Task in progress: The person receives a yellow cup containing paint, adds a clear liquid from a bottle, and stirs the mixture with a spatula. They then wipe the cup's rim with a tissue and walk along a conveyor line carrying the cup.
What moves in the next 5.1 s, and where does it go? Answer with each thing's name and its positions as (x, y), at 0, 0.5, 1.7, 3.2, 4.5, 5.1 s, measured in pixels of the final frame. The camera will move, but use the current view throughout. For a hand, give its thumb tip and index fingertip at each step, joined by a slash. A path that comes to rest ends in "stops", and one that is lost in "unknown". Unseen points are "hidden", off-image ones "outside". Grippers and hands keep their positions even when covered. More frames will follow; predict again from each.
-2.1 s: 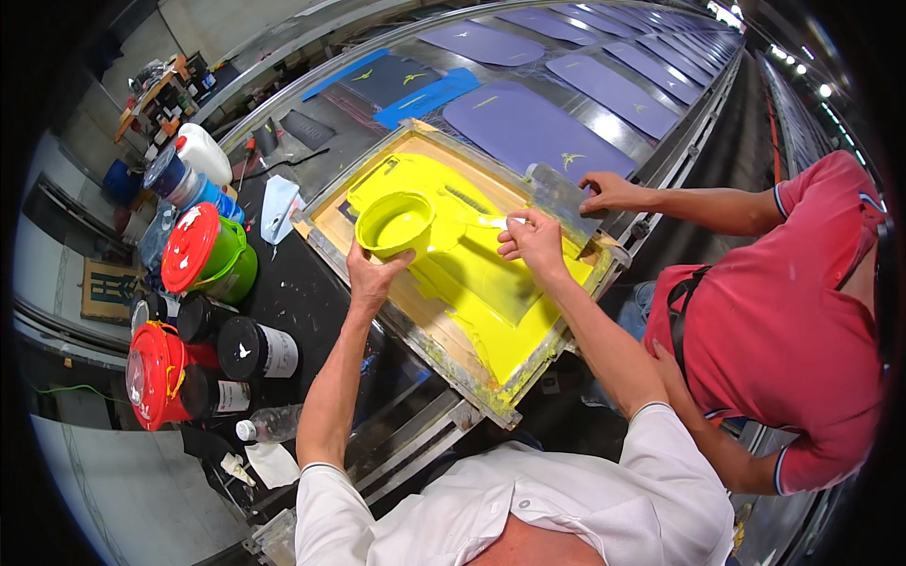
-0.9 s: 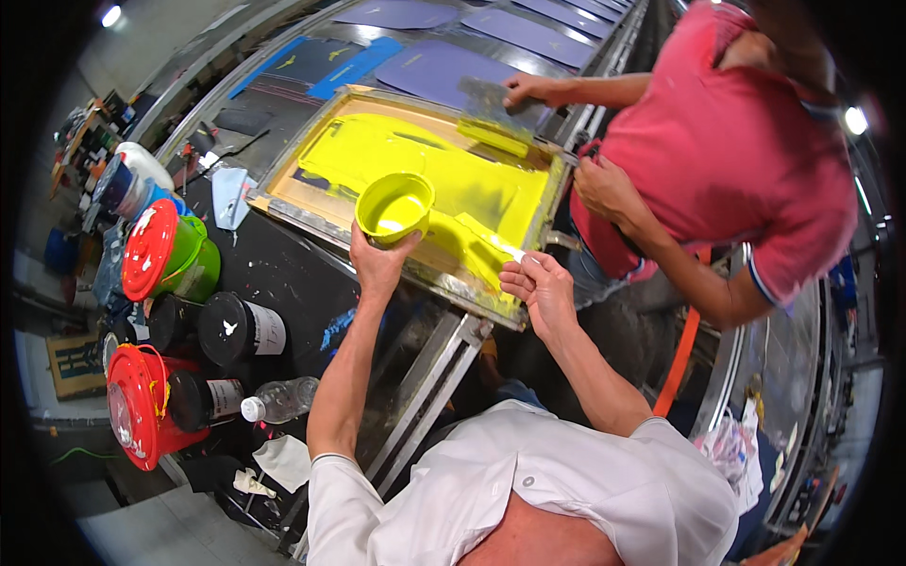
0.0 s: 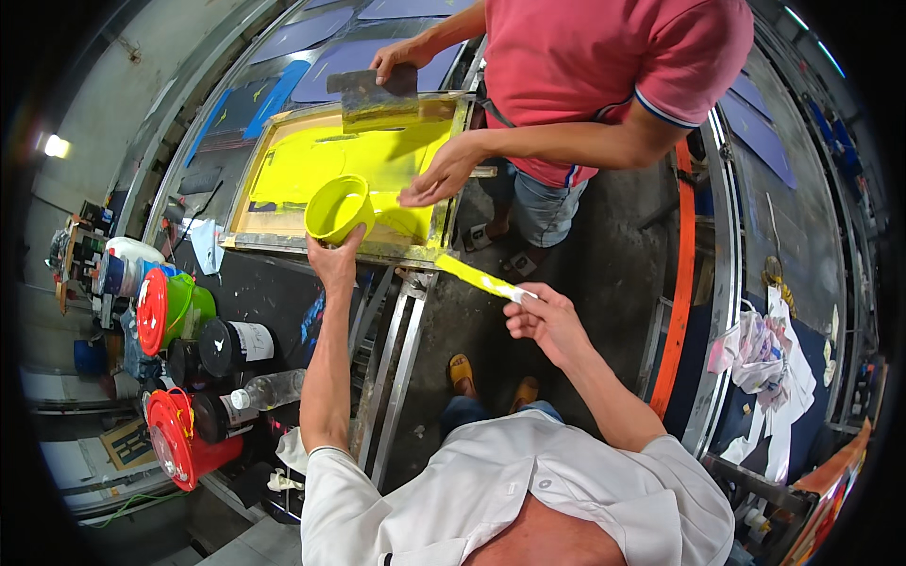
yellow paint cup: (340, 211) (343, 211) (430, 244) stops
paint-coated spatula: (481, 279) (561, 345) (561, 354) (563, 357) (564, 353) (554, 352)
left hand: (359, 224)/(325, 215) (362, 209)/(325, 217) (257, 270)/(310, 227) (367, 358)/(351, 350) (369, 352)/(353, 345) (373, 352)/(356, 345)
right hand: (525, 293)/(515, 289) (583, 366)/(580, 358) (580, 365)/(577, 361) (579, 369)/(577, 363) (586, 359)/(581, 358) (577, 358)/(571, 357)

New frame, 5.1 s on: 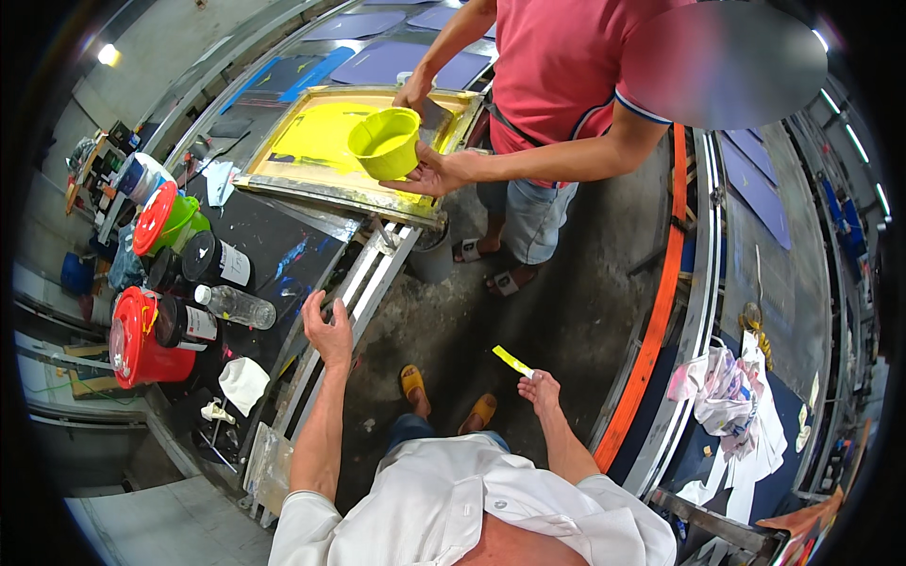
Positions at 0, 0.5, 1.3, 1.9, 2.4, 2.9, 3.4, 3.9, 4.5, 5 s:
paint-coated spatula: (514, 362) (508, 365) (502, 363) (499, 363) stops

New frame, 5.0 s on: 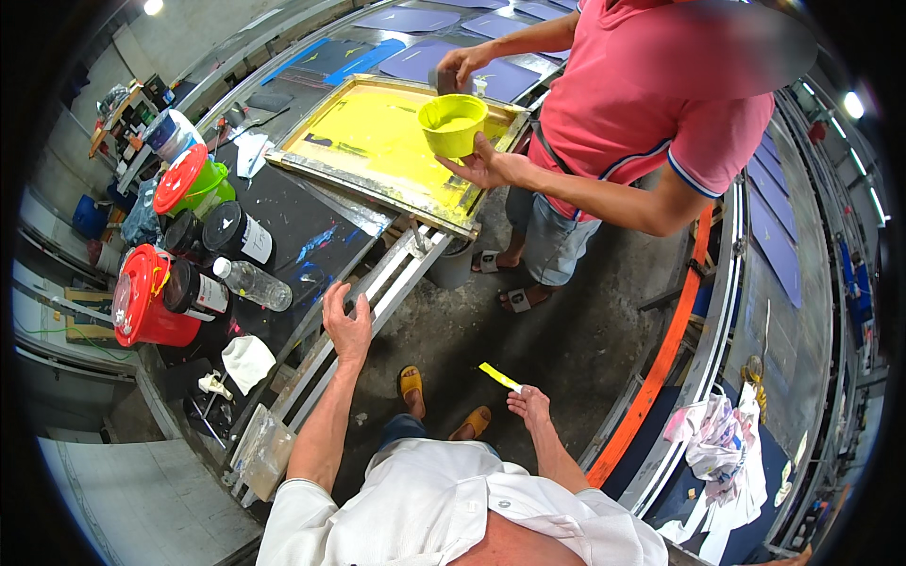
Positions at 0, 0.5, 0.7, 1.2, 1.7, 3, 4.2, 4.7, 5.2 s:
yellow paint cup: (452, 125) (452, 125) (452, 125) (452, 125) (452, 125) (380, 241) (239, 378) (226, 430) (195, 412)
paint-coated spatula: (500, 376) (500, 378) (498, 378) (496, 377) (497, 376) (505, 377) (513, 375) (478, 364) (280, 362)
left hand: (359, 297)/(348, 286) (360, 297)/(348, 286) (360, 297)/(348, 286) (360, 297)/(348, 286) (360, 296)/(348, 285) (460, 274)/(385, 238) (331, 362)/(297, 350) (343, 382)/(303, 364) (345, 372)/(268, 355)
right hand: (524, 386)/(518, 386) (524, 386)/(517, 386) (523, 387)/(516, 386) (521, 384)/(515, 385) (522, 385)/(516, 384) (529, 386)/(524, 385) (543, 383)/(535, 380) (536, 375)/(527, 360) (292, 341)/(294, 327)

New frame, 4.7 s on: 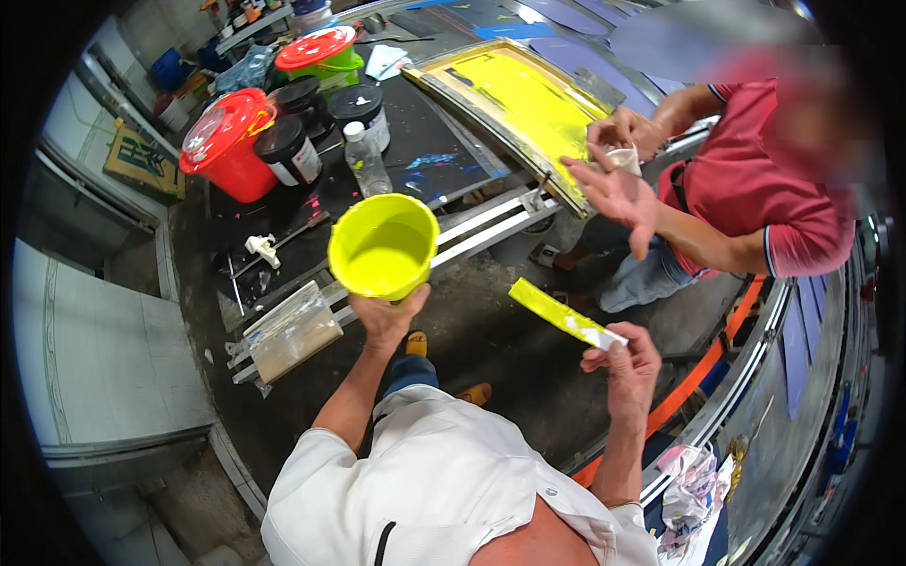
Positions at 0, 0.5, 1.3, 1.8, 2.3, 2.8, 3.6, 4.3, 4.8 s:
yellow paint cup: (382, 248) (356, 239) (302, 251) (276, 262) (262, 240) (294, 227) (275, 217) (242, 195) (275, 165)
paint-coated spatula: (566, 316) (431, 224) (410, 277) (383, 279) (386, 250) (402, 235) (382, 231) (350, 197) (374, 170)
clear plastic bottle with white cap: (367, 161) (367, 161) (367, 161) (371, 166) (347, 132) (293, 135) (261, 112) (230, 100) (267, 64)
left hand: (423, 289)/(390, 257) (426, 282)/(359, 234) (378, 304)/(328, 270) (356, 309)/(315, 282) (362, 288)/(289, 248) (379, 271)/(311, 230) (366, 259)/(299, 217) (338, 232)/(269, 199) (359, 216)/(286, 193)
right hand: (614, 341)/(607, 328) (473, 204)/(472, 196) (430, 180)/(448, 151) (373, 188)/(391, 152) (400, 150)/(374, 106) (373, 142)/(317, 139) (321, 146)/(298, 144) (290, 123)/(257, 130) (311, 97)/(279, 102)

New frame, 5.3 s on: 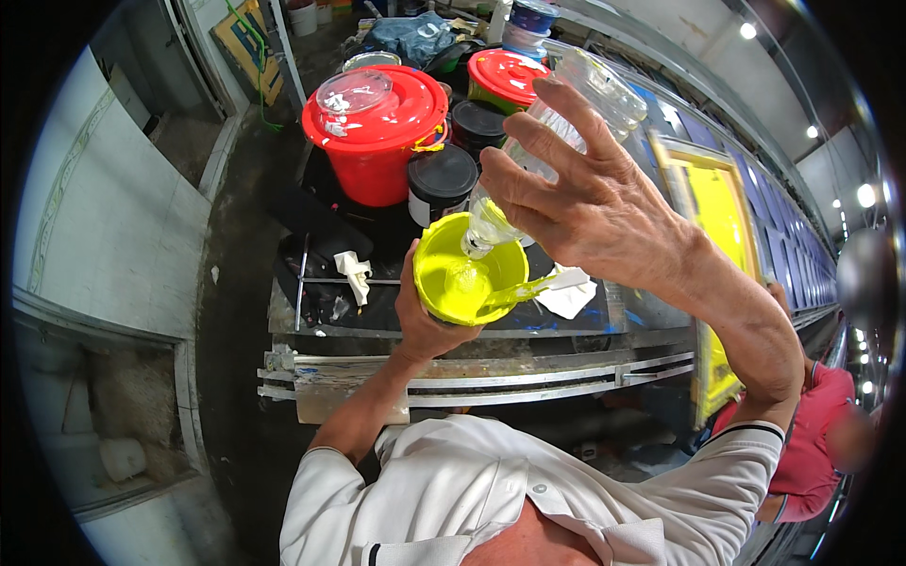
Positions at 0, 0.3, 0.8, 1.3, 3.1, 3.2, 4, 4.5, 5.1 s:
yellow paint cup: (470, 269) (456, 267) (460, 265) (469, 265) (495, 270) (495, 270) (465, 280) (390, 293) (415, 307)
paint-coated spatula: (532, 289) (520, 285) (526, 282) (533, 282) (553, 297) (553, 297) (532, 297) (453, 296) (484, 323)
clear plastic bottle with white cap: (552, 153) (518, 145) (525, 142) (543, 140) (605, 159) (607, 159) (611, 215) (541, 263) (538, 270)
left hand: (485, 311)/(423, 245) (476, 310)/(408, 242) (477, 309)/(410, 243) (484, 309)/(421, 239) (510, 320)/(461, 241) (510, 320)/(461, 241) (487, 320)/(447, 272) (432, 332)/(411, 299) (442, 350)/(402, 312)
right hand: (547, 212)/(508, 188) (526, 208)/(480, 186) (521, 206)/(487, 182) (541, 204)/(506, 178) (581, 221)/(557, 194) (581, 222)/(558, 194) (614, 250)/(626, 179) (522, 281)/(546, 244) (557, 329)/(594, 289)

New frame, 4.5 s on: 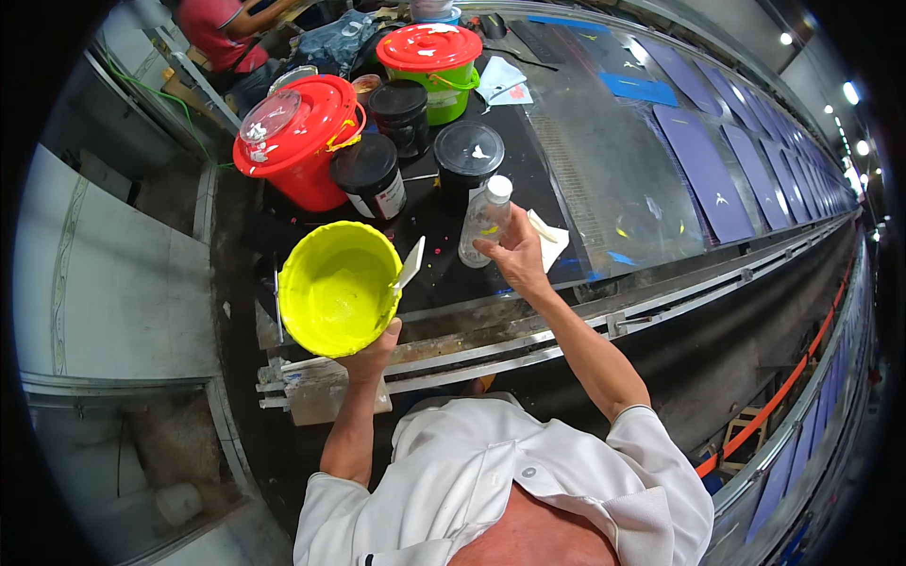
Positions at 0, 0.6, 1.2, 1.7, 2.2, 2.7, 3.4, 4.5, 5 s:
yellow paint cup: (340, 289) (371, 296) (459, 355) (535, 423) (569, 438) stops
paint-coated spatula: (402, 277) (441, 297) (468, 442) (562, 459) (588, 495) (591, 503) (581, 493) (600, 493) (603, 476)
left hand: (394, 317)/(358, 290) (410, 332)/(356, 304) (468, 394)/(452, 346) (535, 455)/(523, 399) (553, 469)/(555, 411) (554, 469)/(549, 413) (549, 468)/(540, 409) stops
right hand: (474, 246)/(494, 201) (507, 288)/(535, 237) (518, 464)/(504, 457) (581, 478)/(583, 471) (613, 503)/(616, 502) (627, 509)/(623, 513) (617, 498)/(613, 497) (635, 509)/(632, 509) (633, 495)/(630, 496)

